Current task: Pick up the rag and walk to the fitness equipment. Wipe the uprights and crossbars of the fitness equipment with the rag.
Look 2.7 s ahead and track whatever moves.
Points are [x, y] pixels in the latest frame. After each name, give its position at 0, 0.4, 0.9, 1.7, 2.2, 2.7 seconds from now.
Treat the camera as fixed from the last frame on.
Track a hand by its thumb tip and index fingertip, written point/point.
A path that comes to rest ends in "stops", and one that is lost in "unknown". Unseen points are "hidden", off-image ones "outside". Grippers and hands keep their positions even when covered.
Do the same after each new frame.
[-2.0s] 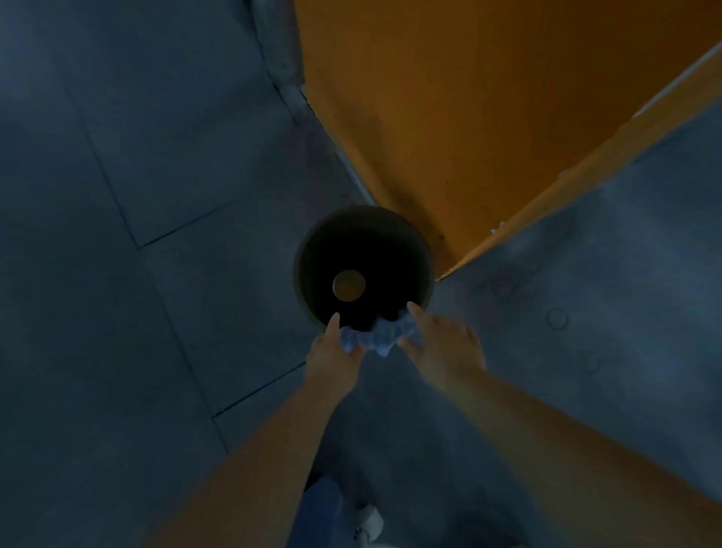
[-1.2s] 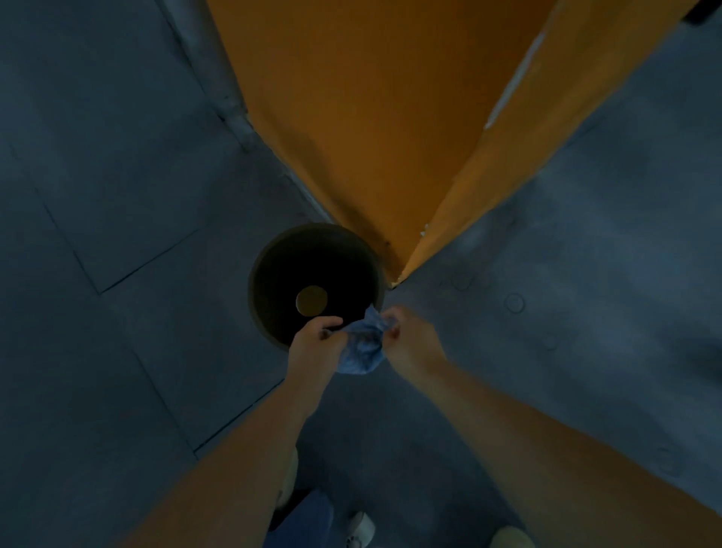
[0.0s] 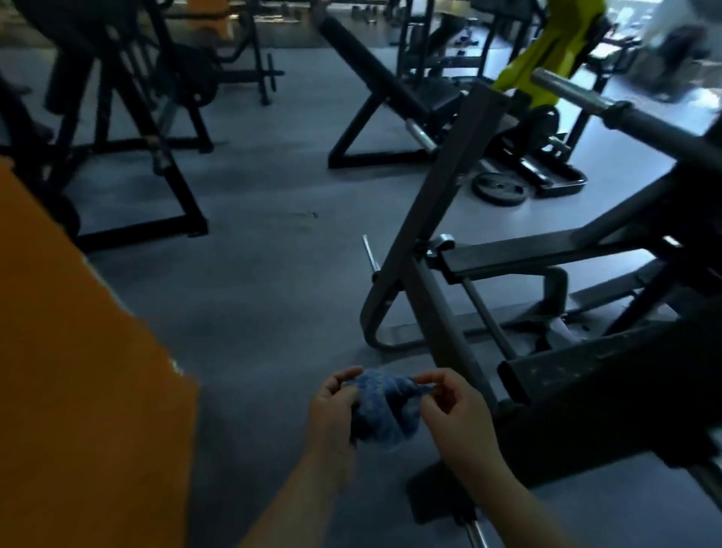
blue patterned rag: [386, 407] [538, 332] [668, 264] outside outside outside
left hand: [357, 394]/[366, 374] [523, 324]/[507, 298] [668, 211]/[668, 238] outside outside outside
right hand: [417, 401]/[409, 388] [572, 321]/[579, 312] outside outside outside outside

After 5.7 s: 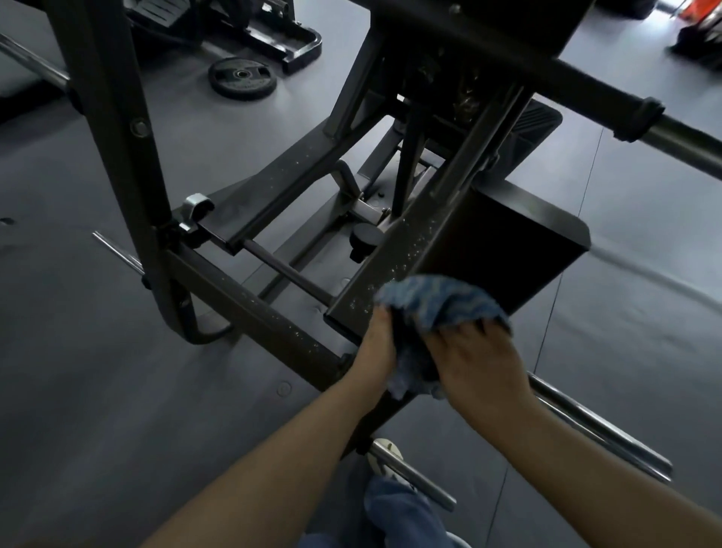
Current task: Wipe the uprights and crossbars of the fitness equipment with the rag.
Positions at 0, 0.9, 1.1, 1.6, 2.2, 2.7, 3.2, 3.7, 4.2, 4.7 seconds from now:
blue patterned rag: [426, 314] [415, 324] [496, 248] [498, 258] [542, 349] [530, 330] [532, 248] [555, 255] [475, 314] [467, 309]
left hand: [390, 305]/[412, 312] [398, 315]/[393, 306] [456, 265]/[456, 222] [487, 233]/[458, 127] [495, 231]/[466, 150] [467, 296]/[481, 281] [520, 179]/[487, 158] [558, 266]/[515, 215] [496, 319]/[438, 283] [491, 327]/[417, 278]
right hand: [445, 385]/[443, 339] [410, 384]/[406, 340] [480, 286]/[484, 225] [512, 286]/[536, 277] [576, 404]/[581, 274] [653, 311]/[617, 290] [558, 183]/[517, 190] [623, 217]/[582, 179] [516, 287]/[488, 286] [471, 307]/[521, 263]

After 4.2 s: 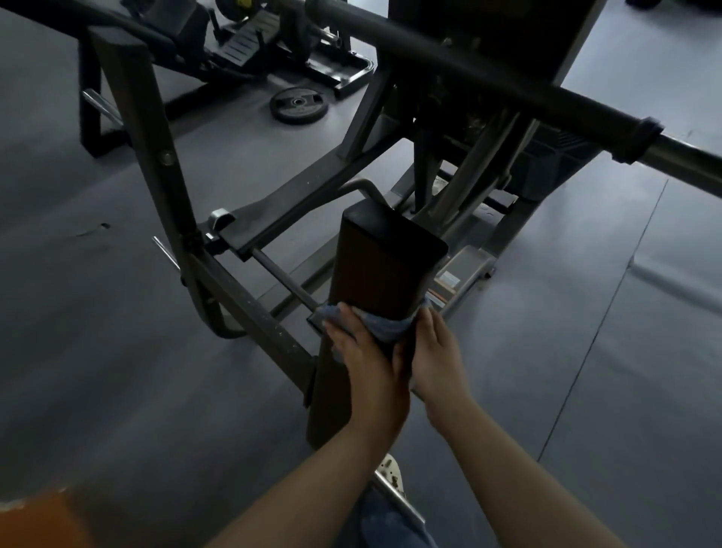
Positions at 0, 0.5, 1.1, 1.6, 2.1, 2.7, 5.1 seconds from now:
blue patterned rag: [378, 325] [372, 320] [355, 369] [353, 363] [342, 394] [353, 371] [331, 377]
left hand: [408, 333]/[341, 294] [391, 339]/[344, 290] [365, 379]/[333, 327] [361, 360]/[324, 325] [370, 401]/[318, 364] [359, 377]/[330, 324] [354, 345]/[351, 366]
right hand: [417, 304]/[393, 302] [364, 318]/[425, 282] [321, 406]/[358, 367] [386, 378]/[380, 357] [376, 378]/[354, 384] [391, 370]/[376, 356] [327, 352]/[358, 403]

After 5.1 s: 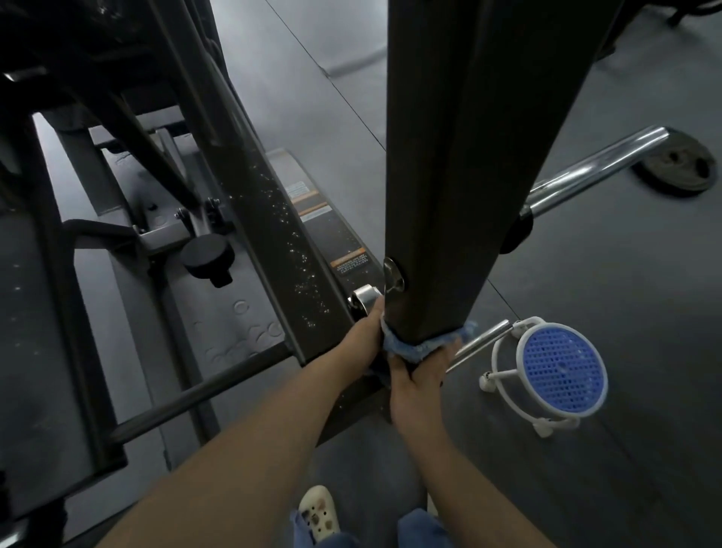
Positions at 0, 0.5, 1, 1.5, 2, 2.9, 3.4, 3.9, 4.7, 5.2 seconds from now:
blue patterned rag: [417, 346] [423, 336] [428, 347] [452, 311] [439, 336] [428, 378] [418, 381] [409, 383] [413, 390] [413, 403]
left hand: [390, 298]/[408, 315] [394, 290]/[417, 306] [378, 334]/[363, 331] [468, 301]/[390, 338] [466, 324]/[423, 352] [430, 368]/[398, 378] unknown
right hand: [383, 340]/[456, 321] [386, 342]/[473, 307] [446, 338]/[470, 297] [467, 256]/[451, 267] [439, 274]/[417, 297] [447, 372]/[438, 334] unknown

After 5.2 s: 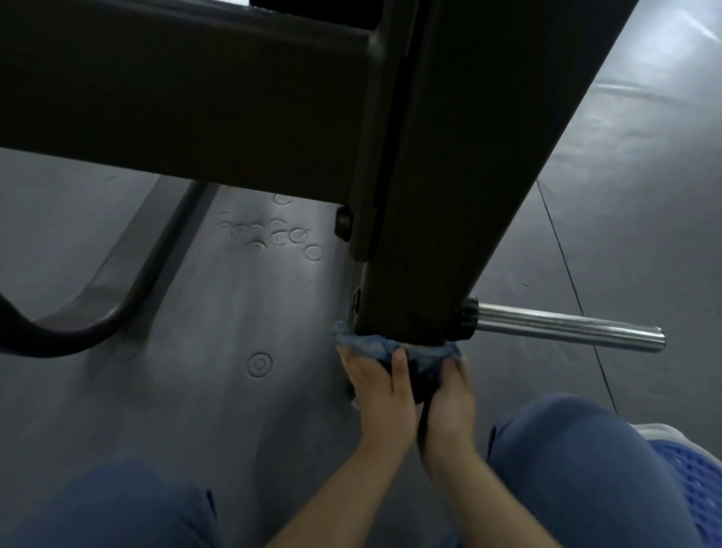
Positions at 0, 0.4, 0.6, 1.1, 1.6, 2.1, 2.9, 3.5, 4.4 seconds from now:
blue patterned rag: [400, 350] [396, 354] [391, 365] [386, 390] [376, 344] [368, 370] hidden hidden hidden
left hand: [405, 335]/[344, 320] [431, 352]/[340, 357] [428, 366]/[339, 351] [358, 363]/[356, 344] [379, 274]/[388, 297] [351, 337]/[367, 338] unknown
right hand: [441, 355]/[430, 334] [440, 299]/[416, 306] [428, 321]/[404, 332] [416, 368]/[396, 359] [339, 364]/[401, 344] [333, 383]/[393, 358] unknown

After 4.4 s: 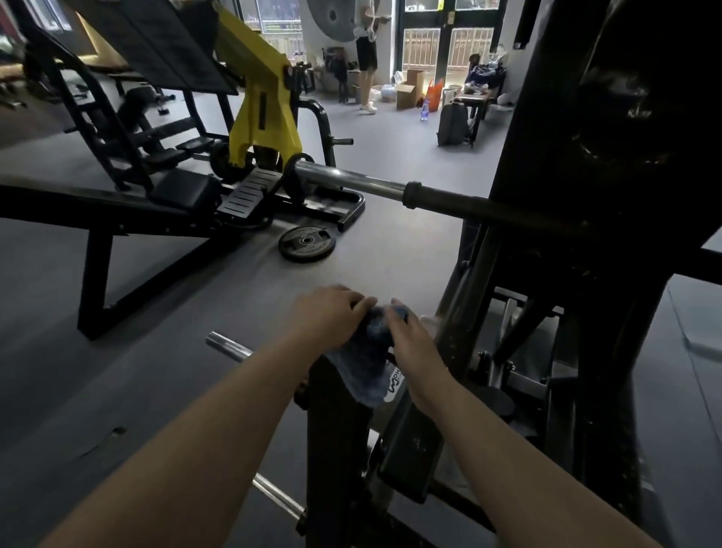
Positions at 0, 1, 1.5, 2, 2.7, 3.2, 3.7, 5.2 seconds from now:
blue patterned rag: [368, 353] [353, 317] [351, 340] [353, 355] [341, 404] [345, 332] [321, 333] [327, 343]
left hand: [372, 295]/[365, 294] [380, 329]/[335, 300] [385, 359]/[352, 327] [385, 369]/[342, 337] [362, 418]/[320, 379] [325, 298]/[343, 284] [314, 313]/[339, 287] [351, 289]/[362, 314]
right hand: [382, 305]/[384, 297] [376, 300]/[356, 289] [385, 328]/[359, 324] [387, 333]/[356, 336] [370, 393]/[358, 407] [341, 339]/[391, 317] [320, 332]/[358, 348] [308, 330]/[354, 338]

